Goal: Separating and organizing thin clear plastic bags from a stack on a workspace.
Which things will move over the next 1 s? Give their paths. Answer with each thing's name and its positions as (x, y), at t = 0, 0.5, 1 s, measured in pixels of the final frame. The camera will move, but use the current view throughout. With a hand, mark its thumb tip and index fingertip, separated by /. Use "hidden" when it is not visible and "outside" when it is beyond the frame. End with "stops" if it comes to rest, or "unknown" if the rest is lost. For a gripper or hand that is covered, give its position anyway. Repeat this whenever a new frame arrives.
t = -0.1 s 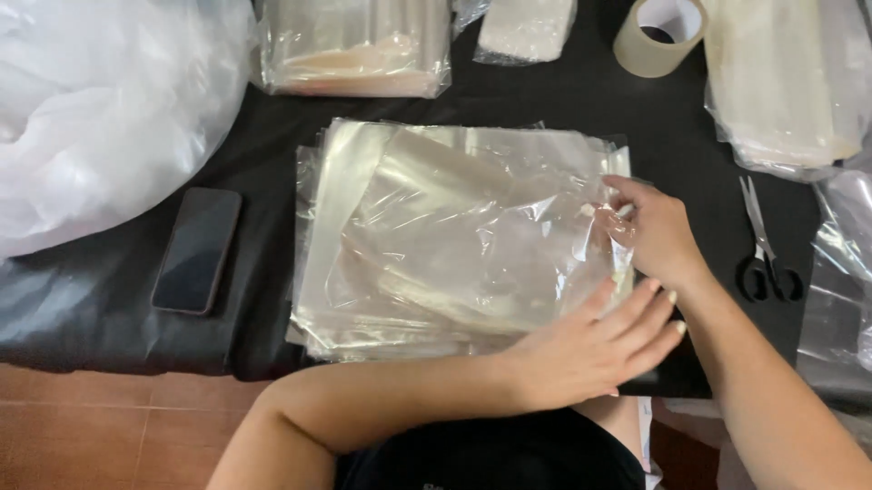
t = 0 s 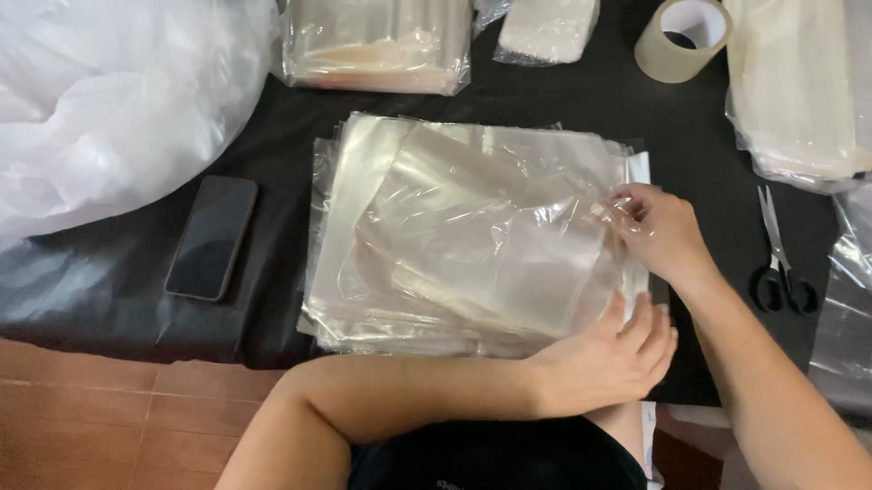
clear plastic bag: (493, 238) (493, 250) (502, 257)
left hand: (644, 355)/(674, 327) (641, 378)/(631, 392) (677, 196)/(666, 197)

